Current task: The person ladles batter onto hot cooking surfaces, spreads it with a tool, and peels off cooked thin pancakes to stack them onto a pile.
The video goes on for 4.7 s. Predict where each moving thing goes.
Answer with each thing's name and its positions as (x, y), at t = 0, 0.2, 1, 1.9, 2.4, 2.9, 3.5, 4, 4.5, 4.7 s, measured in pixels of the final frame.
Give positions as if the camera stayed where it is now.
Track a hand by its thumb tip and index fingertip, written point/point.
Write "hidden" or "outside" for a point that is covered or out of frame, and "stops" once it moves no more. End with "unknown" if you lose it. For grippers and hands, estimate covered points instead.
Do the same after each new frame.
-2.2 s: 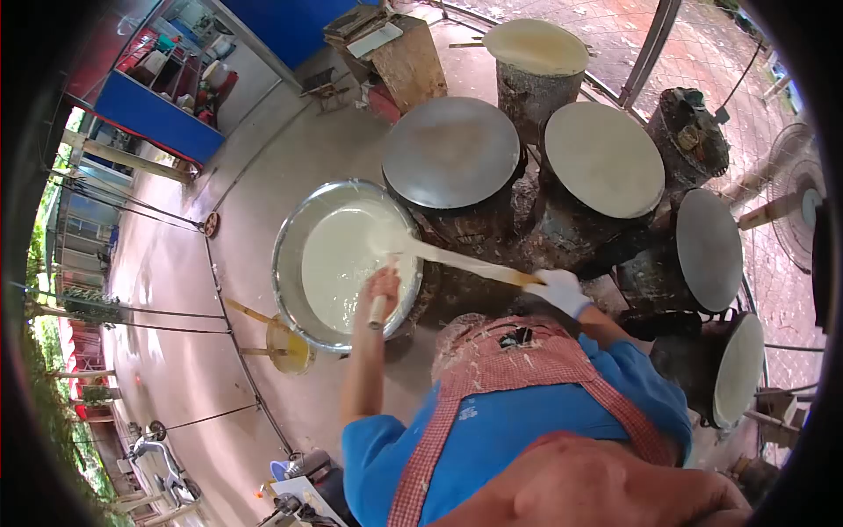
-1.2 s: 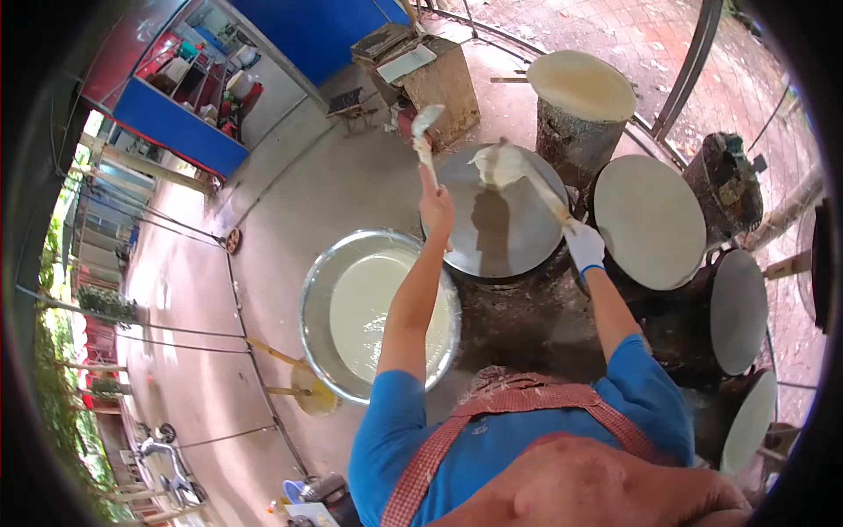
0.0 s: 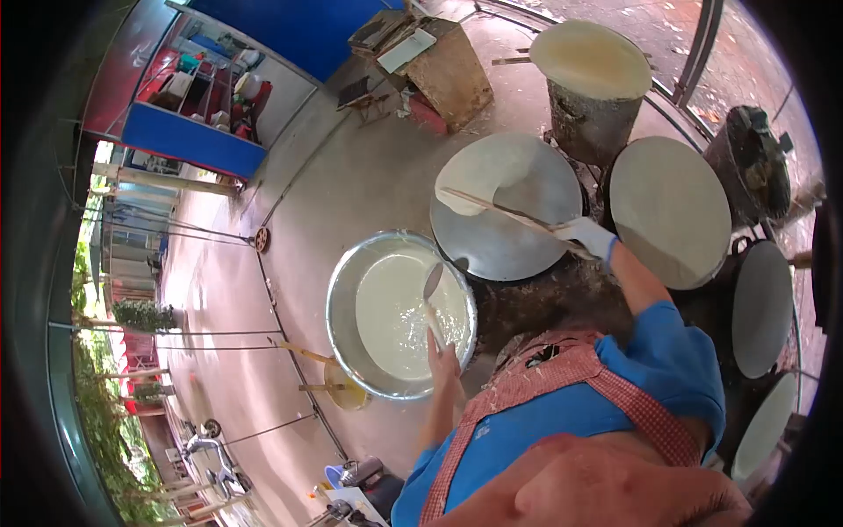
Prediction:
metal ladle with pale handle: (432, 316) (431, 347) (443, 389) (450, 409) (433, 409) (434, 425) (443, 421) (462, 401) stops
long flat wooden spreader: (507, 213) (527, 157) (508, 181) (489, 221) (551, 273) (515, 289) (569, 243) (563, 222) (569, 182) (530, 235)
left hand: (454, 348)/(429, 330) (454, 367)/(428, 352) (468, 399)/(451, 390) (470, 416)/(454, 407) (440, 416)/(436, 410) (439, 438)/(437, 433) (450, 437)/(446, 441) (463, 414)/(461, 423) (472, 412)/(470, 421) (461, 416)/(461, 424)
right hand: (562, 229)/(558, 232) (567, 193)/(563, 195) (545, 185)/(545, 188) (534, 195)/(539, 194) (584, 337)/(587, 324) (533, 325)/(539, 317) (592, 287)/(595, 282) (575, 256)/(580, 250) (570, 210)/(572, 206) (553, 261)/(557, 253)

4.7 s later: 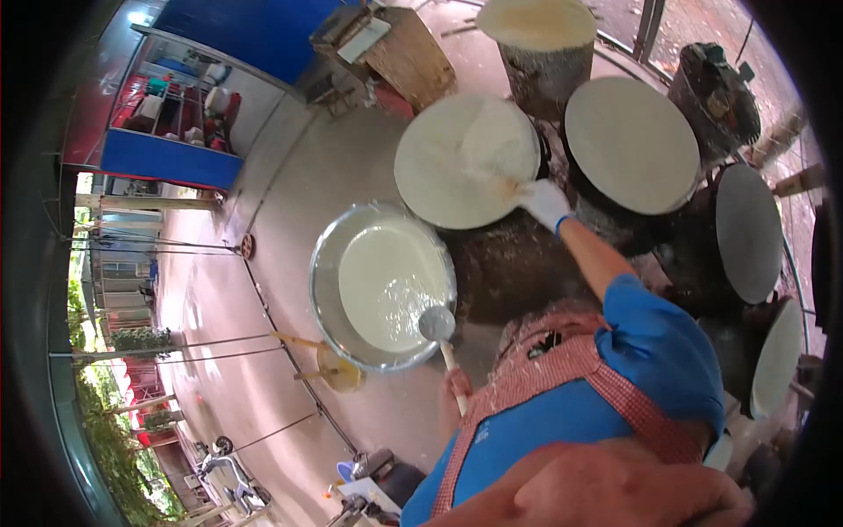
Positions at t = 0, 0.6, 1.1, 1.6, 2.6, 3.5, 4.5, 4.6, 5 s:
metal ladle with pale handle: (448, 356) (430, 357) (426, 262) (444, 286) (410, 341) (339, 353) (767, 238) (758, 225) (779, 180)
long flat wooden spreader: (490, 178) (523, 128) (504, 172) (511, 226) (442, 325) (433, 313) (780, 300) (774, 287) (772, 280)
left hand: (451, 372)/(451, 381) (433, 369)/(433, 378) (430, 264)/(427, 282) (448, 283)/(455, 294) (412, 339)/(412, 345) (333, 348)/(333, 371) (765, 254)/(765, 240) (756, 237)/(759, 215) (768, 198)/(781, 175)
right hand: (517, 200)/(520, 193) (545, 155)/(548, 150) (560, 201)/(564, 196) (557, 253)/(558, 243) (472, 332)/(486, 320) (488, 336)/(495, 326) (760, 353)/(770, 345) (756, 335)/(761, 329) (761, 314)/(762, 312)

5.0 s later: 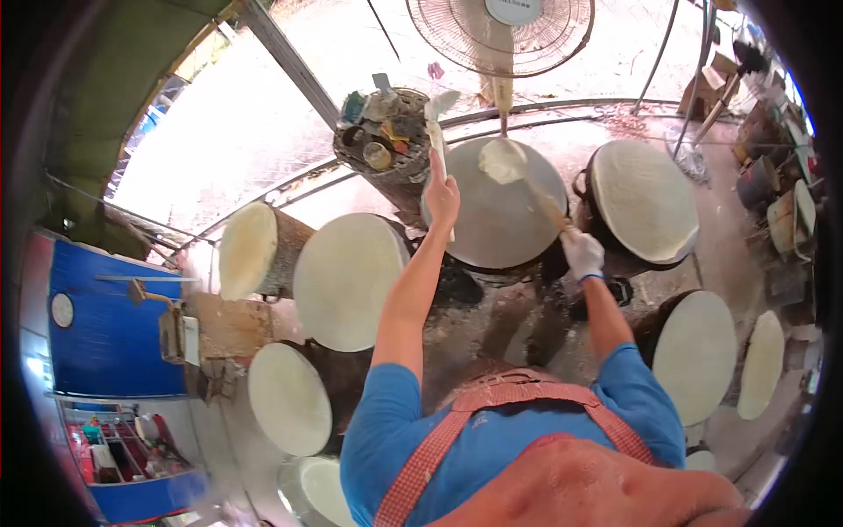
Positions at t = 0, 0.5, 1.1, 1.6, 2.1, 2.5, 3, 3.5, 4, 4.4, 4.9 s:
metal ladle with pale handle: (437, 153) (417, 285) (417, 288) (427, 333) (422, 361) (426, 380) (414, 387) (399, 399) (395, 412) (410, 399) (435, 379)
long flat wooden spreader: (543, 200) (508, 202) (535, 174) (492, 199) (493, 218) (501, 222) (528, 244) (477, 275) (527, 270) (545, 255) (555, 219)
left hand: (448, 179)/(433, 148) (428, 312)/(414, 286) (427, 317)/(410, 295) (445, 356)/(427, 338) (442, 379)/(423, 368) (447, 392)/(430, 384) (432, 407)/(415, 395) (402, 425)/(397, 405) (403, 436)/(400, 423) (415, 423)/(413, 412) (437, 402)/(435, 391)
right hand: (565, 236)/(567, 230) (520, 240)/(521, 233) (557, 205)/(553, 205) (542, 220)/(537, 221) (554, 217)/(547, 218) (564, 211)/(555, 214) (595, 242)/(593, 239) (509, 327)/(513, 320) (540, 310)/(543, 308) (556, 291)/(559, 287) (563, 256)/(565, 252)

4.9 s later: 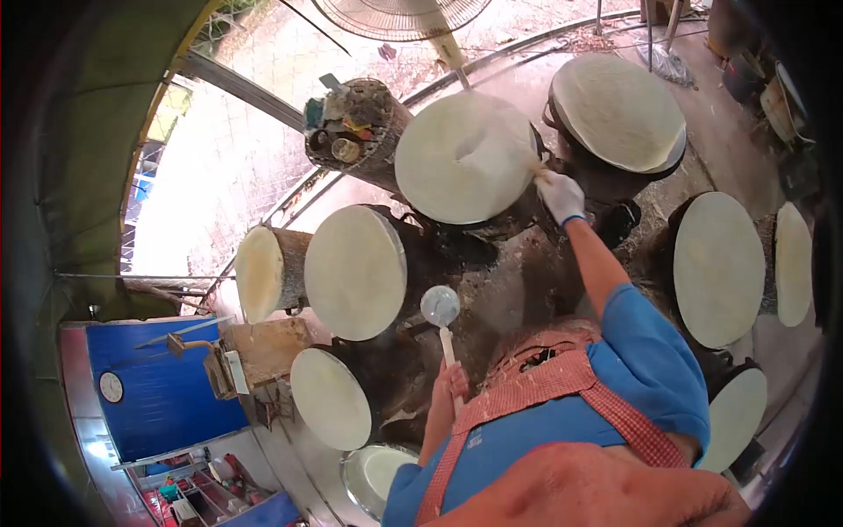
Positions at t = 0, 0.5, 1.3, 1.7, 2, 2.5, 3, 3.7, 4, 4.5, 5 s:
metal ladle with pale handle: (448, 345) (450, 341) (422, 326) (417, 264) (457, 214) (462, 273) (527, 276) (562, 235) (606, 243) (638, 267) (611, 290)
long flat wooden spreader: (522, 155) (519, 113) (508, 152) (516, 180) (506, 208) (526, 225) (574, 151) hidden hidden (804, 346) (791, 295)
thin round cooked pancake: (618, 112) (618, 112) (618, 112) (618, 112) (618, 112) (618, 112) (618, 112) (727, 68) (805, 178) (794, 270) (795, 267)
left hand: (454, 368)/(451, 357) (459, 363)/(457, 358) (426, 337)/(424, 351) (424, 270)/(424, 284) (467, 219)/(459, 219) (460, 280)/(464, 286) (522, 281)/(518, 296) (556, 249)/(546, 251) (599, 258)/(582, 265) (628, 275)/(619, 286) (610, 279)/(604, 292)
right hand: (542, 190)/(544, 186) (534, 149)/(531, 144) (536, 176)/(538, 169) (549, 207)/(553, 200) (542, 244)/(546, 236) (566, 276)/(574, 257) (623, 177)/(626, 160) (777, 103)/(775, 105) unknown

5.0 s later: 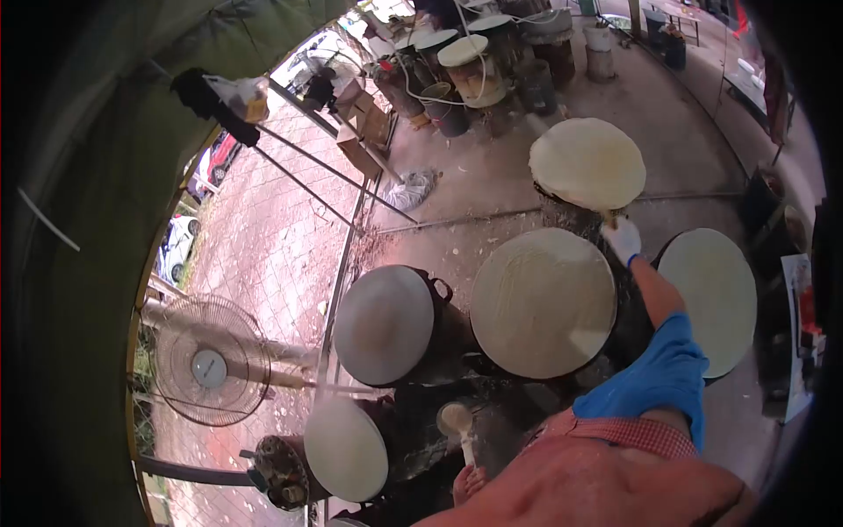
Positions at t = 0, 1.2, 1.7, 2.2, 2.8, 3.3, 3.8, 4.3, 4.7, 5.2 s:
metal ladle with pale handle: (466, 448) outside hidden hidden outside (351, 383) (351, 329) (344, 383) (350, 407) (351, 407)
long flat wooden spreader: (595, 200) outside outside hidden outside (455, 317) (399, 297) (382, 299) (399, 300) (371, 331)
left hand: (458, 444)/(463, 455) outside unknown
right hand: (604, 229)/(611, 228) outside outside unknown

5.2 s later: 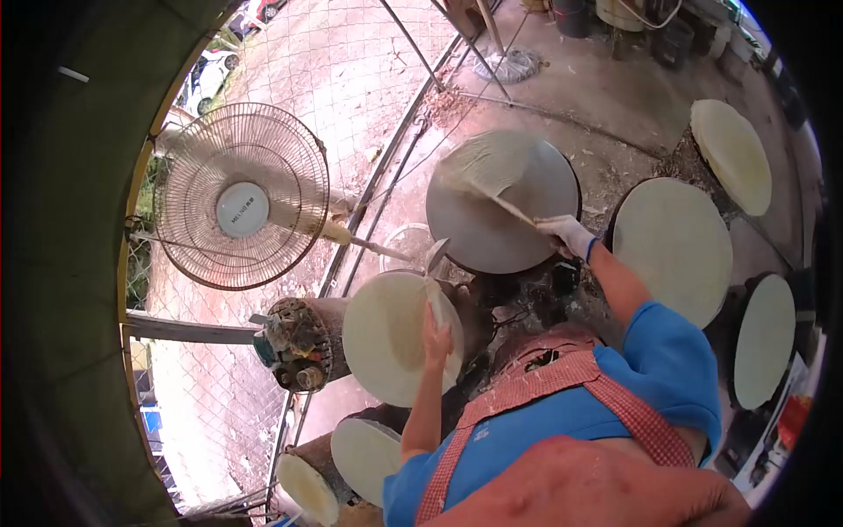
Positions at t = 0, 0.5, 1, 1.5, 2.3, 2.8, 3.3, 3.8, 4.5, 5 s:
metal ladle with pale handle: (433, 295) (446, 338) (446, 361) (451, 380) (432, 412) (430, 423) (449, 404) (457, 394) (447, 402) (446, 331)
long flat wooden spreader: (507, 207) (507, 197) (518, 181) (491, 185) (493, 296) (536, 279) (567, 227) (555, 166) (556, 227) (568, 212)
left hand: (446, 328)/(426, 304) (467, 367)/(443, 346) (471, 383)/(447, 366) (476, 399)/(451, 383) (445, 434)/(430, 408) (435, 448)/(428, 426) (448, 429)/(456, 421) (460, 418)/(458, 428) (448, 411)/(444, 425) (445, 337)/(441, 353)
right hand: (548, 226)/(544, 226) (563, 203)/(557, 203) (550, 186)/(544, 187) (546, 190)/(537, 189) (529, 330)/(531, 318) (557, 317)/(560, 312) (578, 267)/(579, 261) (565, 188)/(568, 187) (576, 255)/(575, 250) (593, 247)/(595, 241)

